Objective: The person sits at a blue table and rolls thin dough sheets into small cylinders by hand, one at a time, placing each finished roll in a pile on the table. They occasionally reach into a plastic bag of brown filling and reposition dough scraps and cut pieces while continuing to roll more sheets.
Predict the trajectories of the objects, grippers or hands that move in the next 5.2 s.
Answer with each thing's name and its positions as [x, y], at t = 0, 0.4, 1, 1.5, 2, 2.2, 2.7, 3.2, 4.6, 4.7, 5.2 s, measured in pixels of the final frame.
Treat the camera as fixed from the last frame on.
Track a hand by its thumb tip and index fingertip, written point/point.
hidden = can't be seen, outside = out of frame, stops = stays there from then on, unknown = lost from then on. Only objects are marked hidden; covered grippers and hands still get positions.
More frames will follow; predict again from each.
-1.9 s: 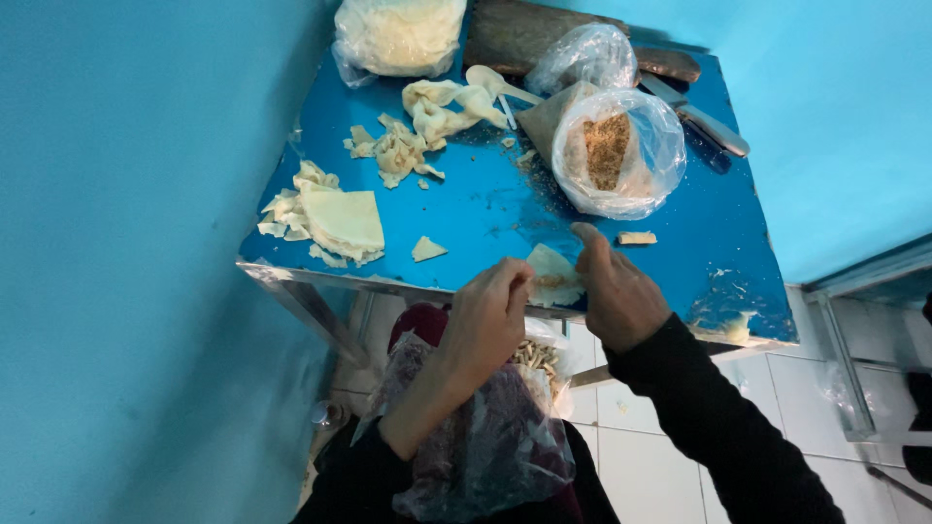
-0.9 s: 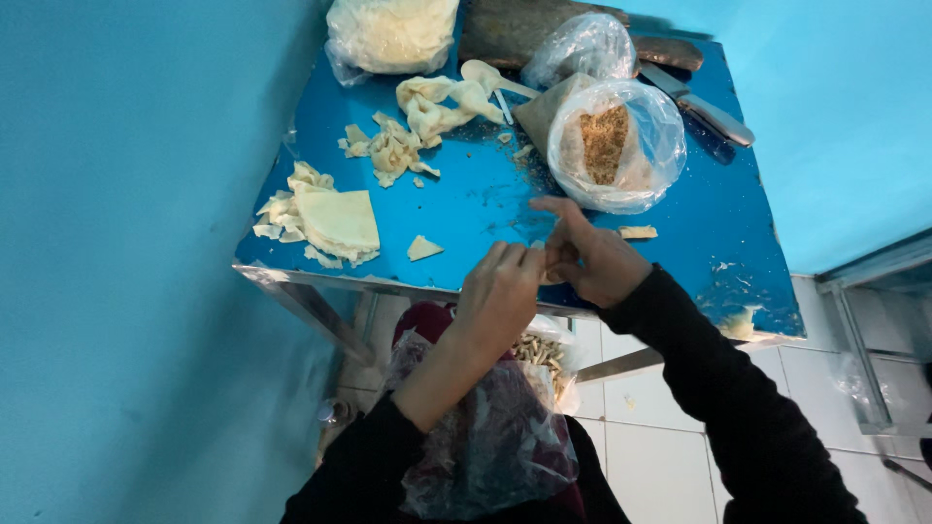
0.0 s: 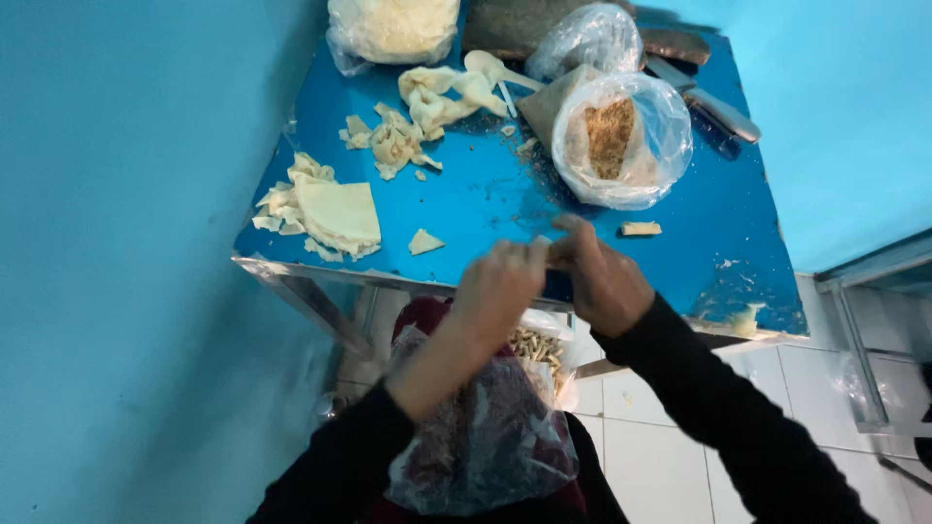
thin dough wrapper for a small roll: [550, 255] [548, 277] [543, 254] [633, 242] [646, 246] stops
small stack of dough sheets: [342, 213] [342, 213] [342, 213] [359, 210] [349, 193] [414, 209] [498, 250] [463, 252] [342, 213] stops
thin dough wrapper for a small roll: hidden hidden hidden hidden hidden hidden hidden [587, 237] [552, 268] stops
left hand: [530, 269]/[530, 259] [521, 286]/[526, 275] [528, 254]/[498, 196] [322, 210]/[328, 186] [325, 184]/[318, 181] [387, 198]/[384, 196] [497, 263]/[498, 243] [438, 246]/[440, 240] [531, 298]/[544, 285] [525, 298]/[540, 288] [523, 299]/[535, 291]
right hand: [560, 267]/[560, 224] [564, 271]/[560, 221] [590, 271]/[569, 210] [653, 247]/[649, 220] [613, 258]/[630, 220] [499, 267]/[521, 215] [526, 269]/[554, 218] [622, 237]/[636, 210] [721, 319]/[684, 294] [667, 306]/[621, 273] [577, 250]/[547, 229]

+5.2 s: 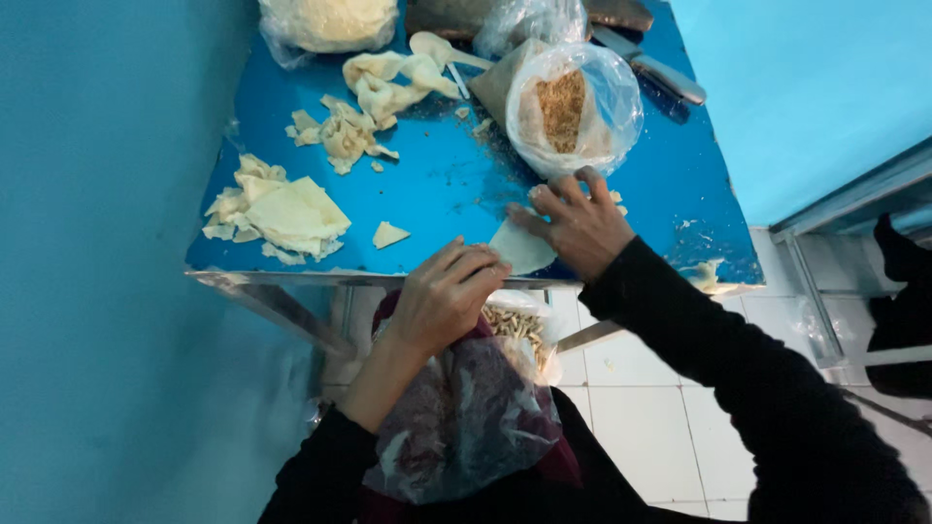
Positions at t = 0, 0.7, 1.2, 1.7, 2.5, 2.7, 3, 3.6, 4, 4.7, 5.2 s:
left hand: [493, 280]/[504, 270] [495, 282]/[503, 269] [496, 284]/[504, 272] [509, 278]/[513, 262] [505, 267]/[506, 242] [499, 252]/[492, 234] [497, 258]/[479, 247] [489, 256]/[475, 257] [496, 252]/[487, 243] [511, 277]/[515, 261] [500, 256]/[504, 247]
right hand: [542, 226]/[510, 207] [545, 238]/[507, 217] [551, 250]/[533, 232] [549, 115]/[569, 42] [549, 111]/[555, 62] [548, 66]/[553, 51] [564, 160]/[580, 93] [547, 257]/[530, 229] [567, 242]/[560, 215] [545, 254]/[532, 217] [538, 277]/[534, 229]

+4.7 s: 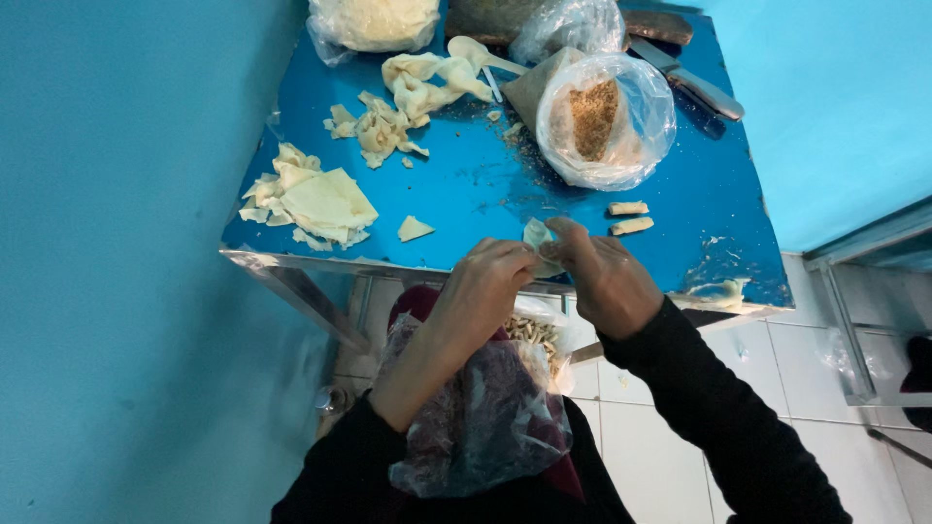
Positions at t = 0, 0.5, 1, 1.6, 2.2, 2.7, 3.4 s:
left hand: [531, 279]/[536, 263] [521, 258]/[526, 249] [528, 267]/[537, 246] [538, 232]/[525, 227] [516, 277]/[525, 260] [549, 259]/[524, 204] [302, 206]/[285, 181]
right hand: [566, 258]/[557, 220] [557, 281]/[558, 233] [554, 245]/[549, 188] [556, 237]/[551, 180] [559, 255]/[562, 203] [575, 268]/[546, 216] [648, 212]/[652, 173]

